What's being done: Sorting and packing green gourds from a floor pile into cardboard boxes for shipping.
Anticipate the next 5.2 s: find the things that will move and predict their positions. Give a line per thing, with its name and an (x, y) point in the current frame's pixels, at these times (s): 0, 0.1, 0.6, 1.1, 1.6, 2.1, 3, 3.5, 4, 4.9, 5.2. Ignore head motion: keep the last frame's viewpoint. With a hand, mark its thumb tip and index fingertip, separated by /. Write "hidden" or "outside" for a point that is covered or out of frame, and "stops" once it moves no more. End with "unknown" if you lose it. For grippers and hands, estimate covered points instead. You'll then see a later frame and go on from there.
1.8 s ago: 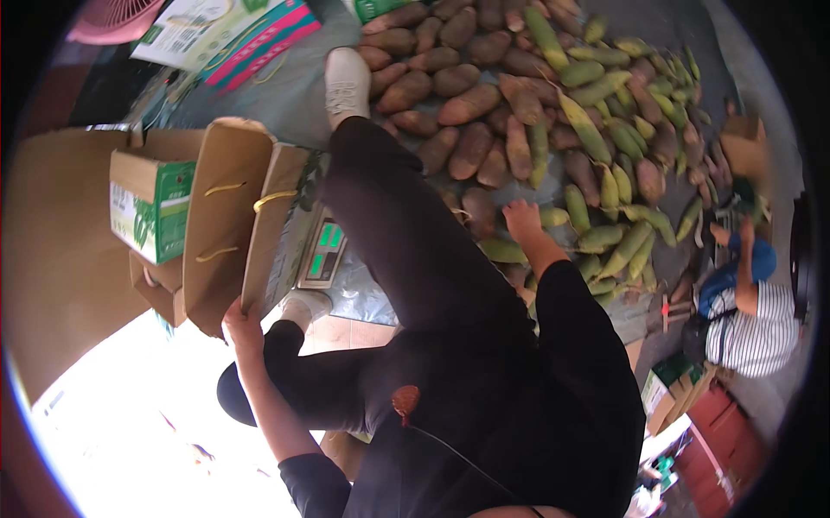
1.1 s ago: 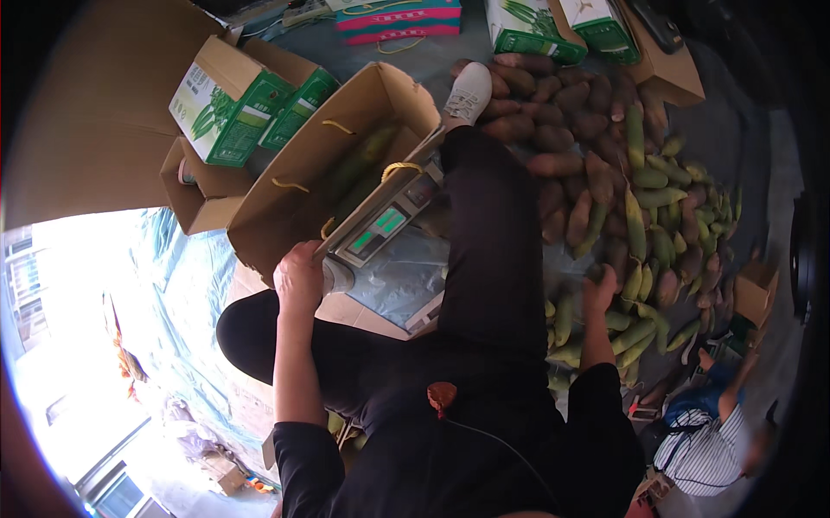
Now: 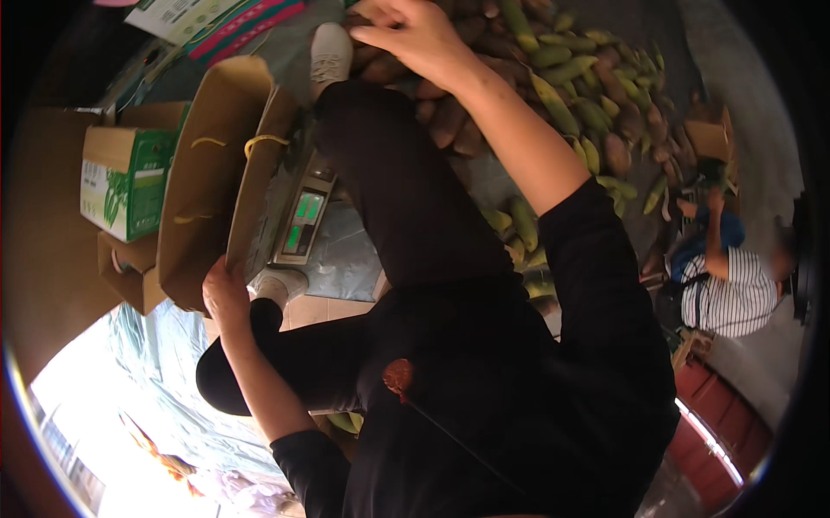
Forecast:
cardboard box with yellow rope handles: (227, 188) (229, 190) (229, 188) (233, 184) (227, 189) (219, 215) (232, 182) (221, 194) (225, 191) (228, 197) (228, 190)
stout green gourd: (494, 219) (494, 219) (494, 219) (504, 177) (513, 133) (184, 168) (221, 258) stops
tapered green gourd: (524, 220) (524, 220) (524, 220) (524, 220) (524, 220) (524, 220) (524, 220) (517, 211) (518, 208) (262, 38) (251, 150)
right hand: (363, 32)/(368, 6) (436, 62)/(441, 47) (513, 222)/(518, 208) (481, 229)/(475, 202) (505, 152)/(516, 127) (210, 168)/(159, 137) (525, 162)/(530, 156) (515, 214)/(522, 199) (516, 218)/(524, 200) (278, 8)/outside (316, 49)/(330, 25)

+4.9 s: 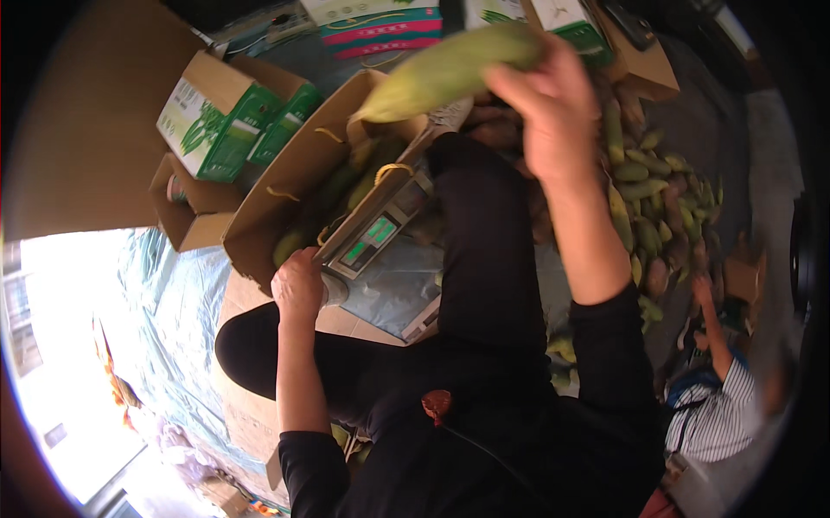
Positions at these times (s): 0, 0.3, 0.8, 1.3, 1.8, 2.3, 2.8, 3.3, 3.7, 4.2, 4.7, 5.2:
cardboard box with yellow rope handles: (327, 188) (326, 181) (301, 181) (306, 176) (291, 173) (310, 179) (331, 176) (331, 186) (323, 193) (318, 174) (302, 174) (311, 179)
tapered green gourd: (447, 74) (368, 157) (368, 157) (368, 157) (368, 157) (368, 157) (368, 157) (368, 157) hidden hidden hidden hidden
long green gourd with root tail: (629, 327) (629, 327) (629, 327) (629, 327) (629, 322) (631, 320) (619, 220) (408, 79) (299, 196) hidden hidden hidden
left hand: (317, 260)/(316, 252) (307, 258)/(301, 248) (289, 258)/(285, 243) (293, 248)/(287, 237) (281, 252)/(274, 239) (296, 254)/(289, 244) (314, 259)/(313, 248) (318, 256)/(320, 247) (310, 254)/(306, 238) (302, 252)/(299, 239) (286, 251)/(280, 238) (295, 251)/(290, 239)
right hand: (498, 70)/(510, 27) (477, 105)/(490, 86) (550, 292)/(554, 292) (589, 339)/(592, 344) (596, 329)/(606, 342) (605, 323)/(603, 329) (612, 248)/(603, 242) (480, 148)/(462, 100) (316, 162)/(315, 151) (571, 198)/(576, 189) (605, 331)/(604, 333) (612, 332)/(610, 331)

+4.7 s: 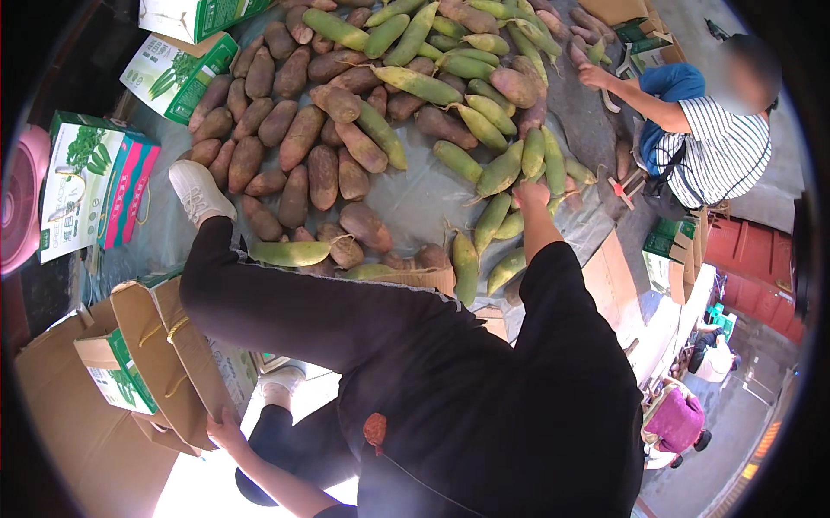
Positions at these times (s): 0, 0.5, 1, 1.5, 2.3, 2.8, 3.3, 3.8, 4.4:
pale green gourd: (533, 153) (534, 155) (515, 155) (152, 210) (174, 351) stops
right hand: (520, 181)/(523, 183) (532, 170)/(529, 171) (538, 161)/(532, 168) (231, 163)/(224, 166) (400, 189)/(405, 187) (424, 239)/(427, 238) (446, 231)/(449, 228) (470, 238)/(474, 232) (472, 242)/(474, 238)

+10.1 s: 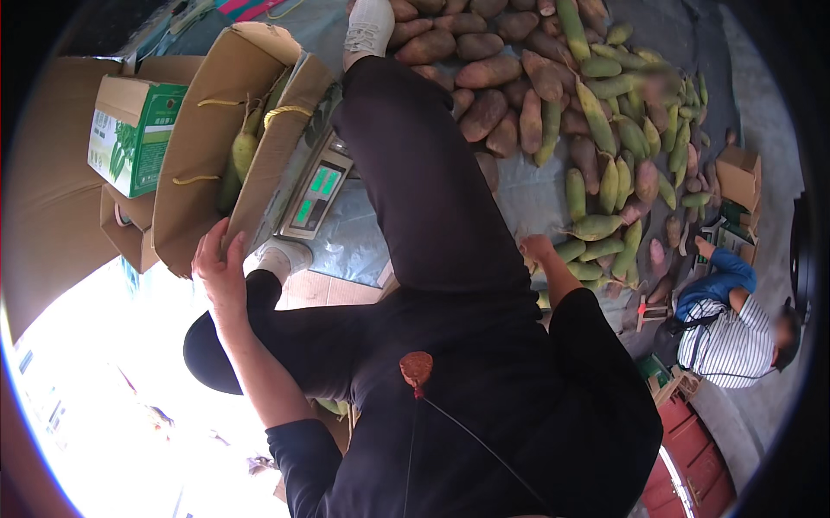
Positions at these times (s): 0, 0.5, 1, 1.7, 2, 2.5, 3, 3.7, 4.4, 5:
cardboard box with yellow rope handles: (244, 149) (241, 153) (234, 156) (228, 152) (233, 150) (223, 151) stops
left hand: (236, 237)/(225, 221) (231, 239)/(221, 222) (228, 234)/(216, 219) (236, 217)/(226, 199) (245, 212)/(239, 198) (241, 215)/(237, 200) (242, 215)/(235, 203) (228, 218)/(218, 205) (242, 216)/(235, 200) (243, 218)/(237, 205)
right hand: (521, 249)/(523, 247) (514, 247)/(517, 244) (512, 244)/(512, 242) (512, 239)/(511, 240) (513, 232)/(514, 237) (514, 228)/(512, 229) (514, 216)/(513, 217) (495, 121)/(491, 119) (277, 55)/(284, 48) (257, 58)/(256, 42)

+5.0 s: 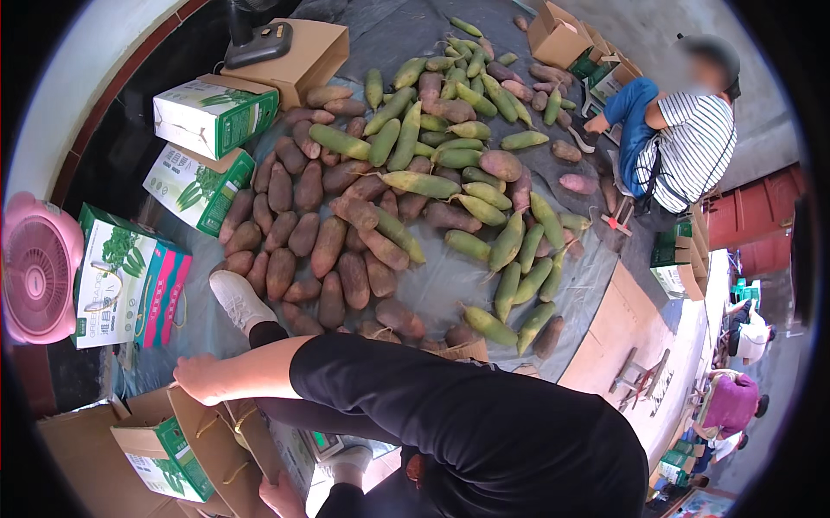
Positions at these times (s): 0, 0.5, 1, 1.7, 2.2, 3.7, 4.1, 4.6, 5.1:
cardboard box with yellow rope handles: (231, 451) (242, 443) (237, 453) outside outside outside outside outside hidden
left hand: (282, 475)/(273, 469) (285, 470)/(282, 468) (265, 501)/(256, 494) outside outside outside outside outside outside
right hand: (199, 390)/(189, 379) (206, 379)/(205, 378) (181, 394)/(167, 377) (233, 517)/(241, 504) (256, 335)/(260, 329) (427, 321)/(426, 318) (431, 316)/(431, 311) (416, 326)/(418, 325) (329, 247)/(329, 250)

